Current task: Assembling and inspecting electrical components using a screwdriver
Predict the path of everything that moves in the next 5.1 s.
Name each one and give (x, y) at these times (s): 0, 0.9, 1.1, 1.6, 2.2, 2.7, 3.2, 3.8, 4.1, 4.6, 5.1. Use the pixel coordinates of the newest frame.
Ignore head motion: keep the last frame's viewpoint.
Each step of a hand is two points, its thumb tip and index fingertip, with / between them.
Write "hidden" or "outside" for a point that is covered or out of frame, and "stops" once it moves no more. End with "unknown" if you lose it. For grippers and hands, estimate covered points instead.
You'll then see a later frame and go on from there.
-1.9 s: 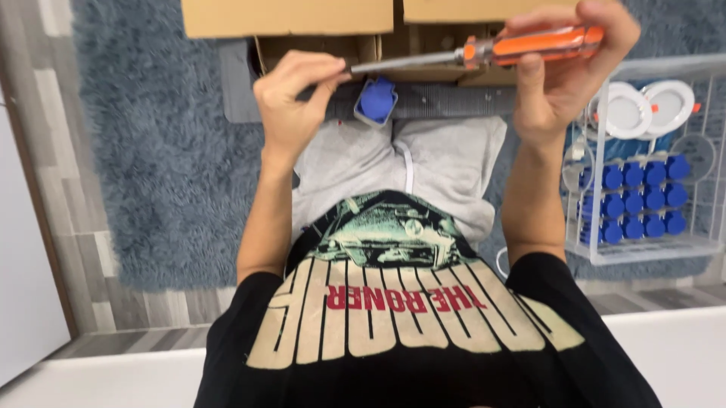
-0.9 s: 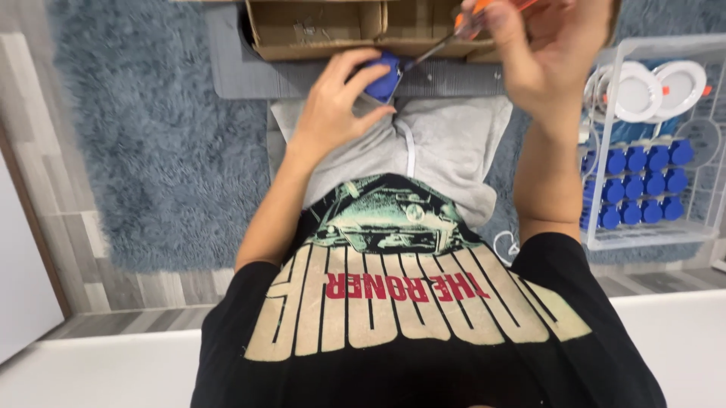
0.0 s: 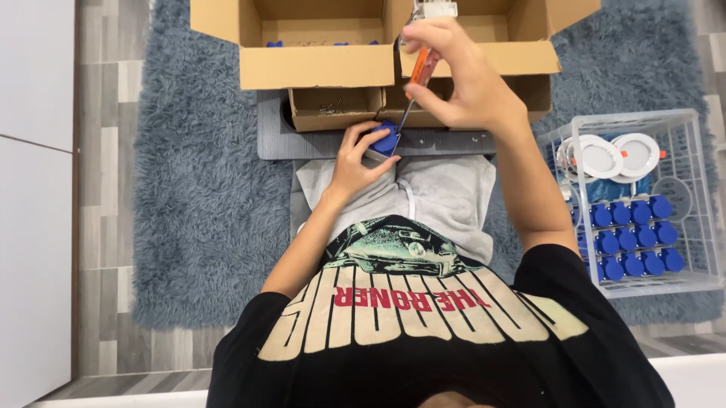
orange-handled screwdriver: (419, 77) (417, 86) (418, 83) (413, 95) (412, 87) (415, 90) (411, 102) (410, 92) (410, 102) (411, 89) (398, 81)
left hand: (395, 156)/(387, 130) (395, 155)/(386, 130) (395, 156)/(386, 130) (396, 156)/(387, 131) (396, 158)/(387, 134) (396, 160)/(387, 135) (394, 162)/(385, 138) (394, 161)/(385, 136) (394, 160)/(386, 135) (398, 163)/(386, 135) (383, 165)/(382, 134)
right hand: (411, 86)/(408, 32) (429, 91)/(406, 39) (409, 94)/(406, 39) (425, 92)/(397, 44) (407, 89)/(388, 43) (402, 91)/(400, 46) (417, 102)/(398, 76) (393, 99)/(391, 46) (423, 108)/(397, 62) (407, 87)/(411, 37) (411, 89)/(430, 57)

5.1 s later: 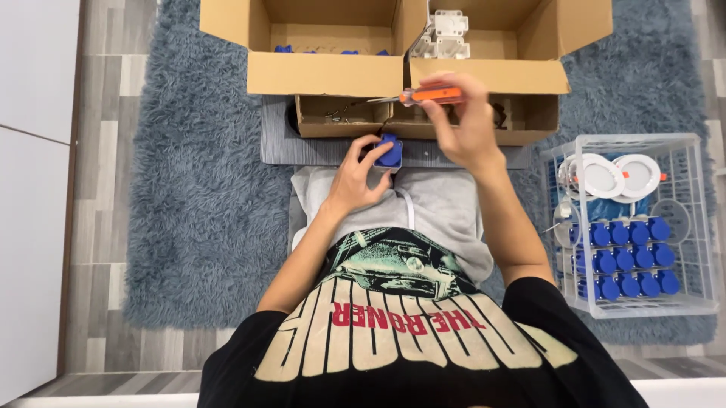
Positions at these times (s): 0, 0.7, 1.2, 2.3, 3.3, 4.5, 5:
orange-handled screwdriver: (411, 97) (414, 105) (449, 121) (450, 127) (473, 124) (444, 113) (436, 108)
small metal screw: hidden hidden (350, 127) (346, 135) (373, 168) (395, 150) (399, 143)
left hand: (387, 175)/(389, 145) (387, 167)/(370, 141) (353, 138)/(346, 113) (339, 139)/(340, 130) (384, 182)/(379, 162) (402, 177)/(392, 154) (402, 168)/(390, 144)
right hand: (423, 106)/(446, 76) (427, 106)/(446, 84) (484, 121)/(512, 101) (489, 129)/(516, 112) (507, 109)/(566, 69) (472, 98)/(503, 66) (448, 101)/(470, 57)

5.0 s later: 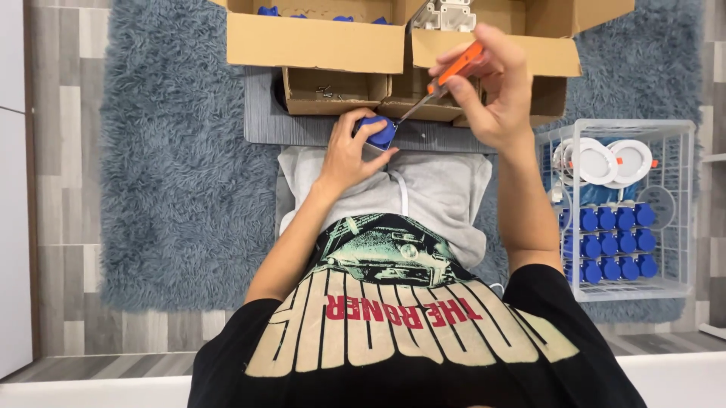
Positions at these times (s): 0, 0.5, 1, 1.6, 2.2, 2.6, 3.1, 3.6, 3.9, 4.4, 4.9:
orange-handled screwdriver: (438, 87) (432, 80) (429, 88) (425, 84) (427, 77) (422, 88) (423, 84) (430, 81) (426, 92) (429, 86) (431, 87)
right hand: (451, 80)/(481, 32) (421, 75)/(449, 20) (440, 96)/(437, 36) (429, 91)/(425, 27) (407, 71)/(427, 24) (432, 93)/(423, 45) (428, 89)/(425, 32) (401, 70)/(432, 23) (435, 101)/(426, 47) (417, 87)/(429, 32) (408, 78)/(441, 37)

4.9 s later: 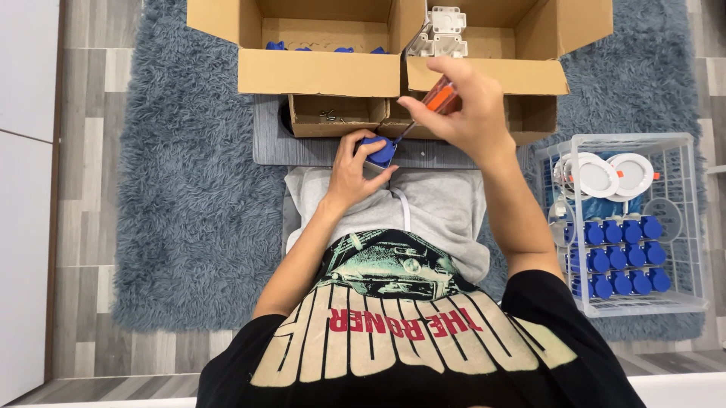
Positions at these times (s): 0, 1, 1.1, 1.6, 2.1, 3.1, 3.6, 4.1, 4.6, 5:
orange-handled screwdriver: (427, 107) (454, 100) (439, 97) (404, 107) (407, 110) (462, 126) (463, 132) (474, 130) (449, 115) (426, 107)
small metal screw: hidden hidden hidden hidden hidden (352, 140) (358, 146) (385, 164) (397, 151) (395, 144)
left hand: (394, 167)/(382, 142) (395, 168)/(382, 144) (395, 169)/(382, 143) (386, 169)/(385, 141) (396, 172)/(378, 145) (350, 146)/(354, 133) (358, 148)/(364, 140) (380, 174)/(384, 160) (387, 181)/(385, 153) (387, 173)/(382, 146)
right hand: (406, 99)/(433, 61) (460, 92)/(508, 47) (449, 96)/(492, 59) (407, 108)/(427, 83) (414, 108)/(432, 84) (499, 121)/(532, 101) (503, 129)/(538, 107) (502, 118)/(560, 76) (467, 104)/(500, 76) (436, 109)/(450, 59)

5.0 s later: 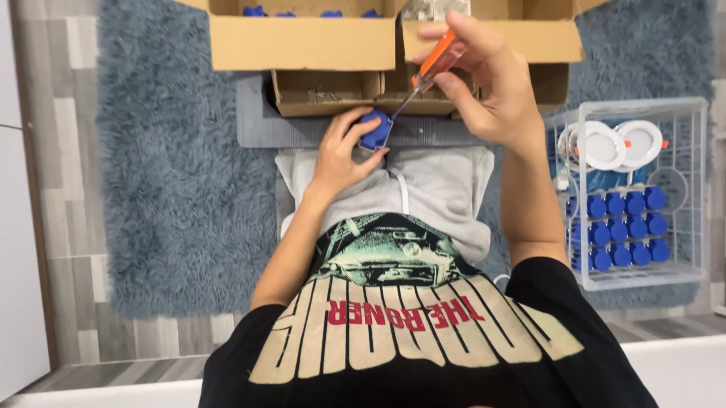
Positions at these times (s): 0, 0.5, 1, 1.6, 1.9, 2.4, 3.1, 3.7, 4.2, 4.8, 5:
orange-handled screwdriver: (424, 78) (434, 69) (426, 74) (422, 77) (425, 80) (425, 80) (428, 77) (423, 83) (423, 85) (396, 88) (385, 88)
right hand: (436, 79)/(453, 21) (413, 73)/(433, 11) (403, 77)/(423, 23) (409, 85)/(416, 31) (398, 70)/(422, 24) (405, 91)/(416, 36) (413, 75)/(437, 12) (421, 90)/(430, 18) (415, 78)/(448, 20) (417, 90)/(443, 71) (400, 94)/(420, 73)

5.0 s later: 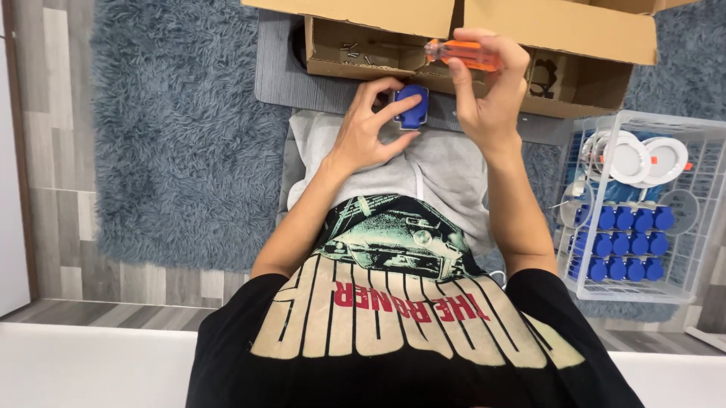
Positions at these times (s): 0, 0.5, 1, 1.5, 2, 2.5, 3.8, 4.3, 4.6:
orange-handled screwdriver: (438, 51) (448, 54) (464, 59) (503, 89) (501, 103) (504, 116) hidden (492, 81) (497, 71)
blue-capped electrical socket: (411, 108) (416, 104) (429, 106) (429, 106) (429, 106) (429, 106) (414, 109) (414, 105) (414, 102)
small metal screw: hidden hidden hidden (374, 82) (378, 101) (397, 119) hidden (455, 117) hidden
left hand: (414, 133)/(418, 99) (425, 136)/(415, 91) (404, 115)/(394, 77) (369, 91)/(364, 49) (375, 108)/(371, 96) (393, 119)/(392, 116) (422, 139)/(414, 96) (419, 130)/(413, 89) (420, 127)/(414, 87)
right hand: (451, 61)/(486, 40) (459, 63)/(497, 41) (474, 64)/(513, 45) (555, 93)/(593, 79) (549, 106)/(586, 93) (538, 124)/(578, 102) unknown

